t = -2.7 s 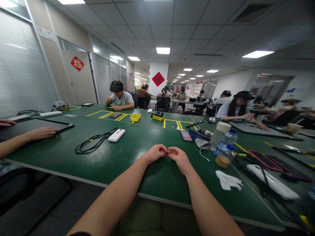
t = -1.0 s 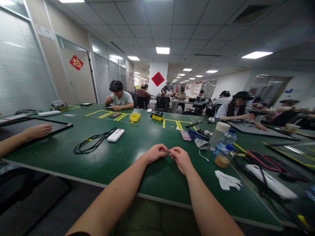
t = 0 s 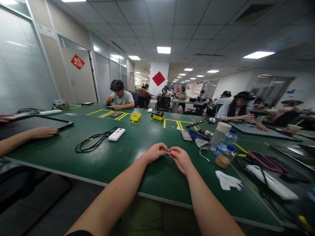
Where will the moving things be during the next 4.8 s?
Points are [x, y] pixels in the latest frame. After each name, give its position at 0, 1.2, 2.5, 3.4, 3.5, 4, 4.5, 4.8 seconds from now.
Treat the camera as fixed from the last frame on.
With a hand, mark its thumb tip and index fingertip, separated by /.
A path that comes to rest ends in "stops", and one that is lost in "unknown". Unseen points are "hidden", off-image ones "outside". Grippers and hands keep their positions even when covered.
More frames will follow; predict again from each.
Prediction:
small metal part: [168, 151] [167, 153] [168, 153] [161, 147] [161, 147] [162, 147] hidden hidden
left hand: [167, 155]/[168, 151] [168, 153]/[168, 150] [169, 152]/[169, 154] [162, 145]/[163, 146] [163, 145]/[163, 145] [161, 149]/[165, 147] [153, 150]/[153, 149] [124, 145]/[126, 146]
right hand: [171, 152]/[171, 150] [167, 157]/[165, 150] [168, 157]/[167, 152] [167, 155]/[168, 145] [167, 155]/[167, 145] [171, 149]/[168, 149] stops

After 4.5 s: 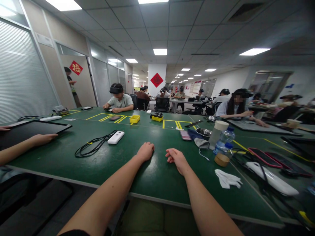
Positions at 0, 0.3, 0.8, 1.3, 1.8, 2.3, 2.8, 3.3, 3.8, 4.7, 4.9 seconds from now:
left hand: [152, 151]/[152, 151] [124, 148]/[126, 149] [132, 141]/[135, 144] [164, 149]/[166, 146] [165, 157]/[166, 155] [166, 155]/[167, 155] [167, 154]/[168, 153] [167, 155]/[168, 154] [166, 155]/[168, 154] [165, 152]/[168, 150] [165, 152]/[168, 149]
right hand: [169, 150]/[166, 152] [168, 150]/[165, 153] [169, 150]/[166, 153] [175, 154]/[172, 153] [169, 159]/[165, 154] [168, 157]/[168, 157] [168, 156]/[168, 153] [169, 154]/[168, 154] stops

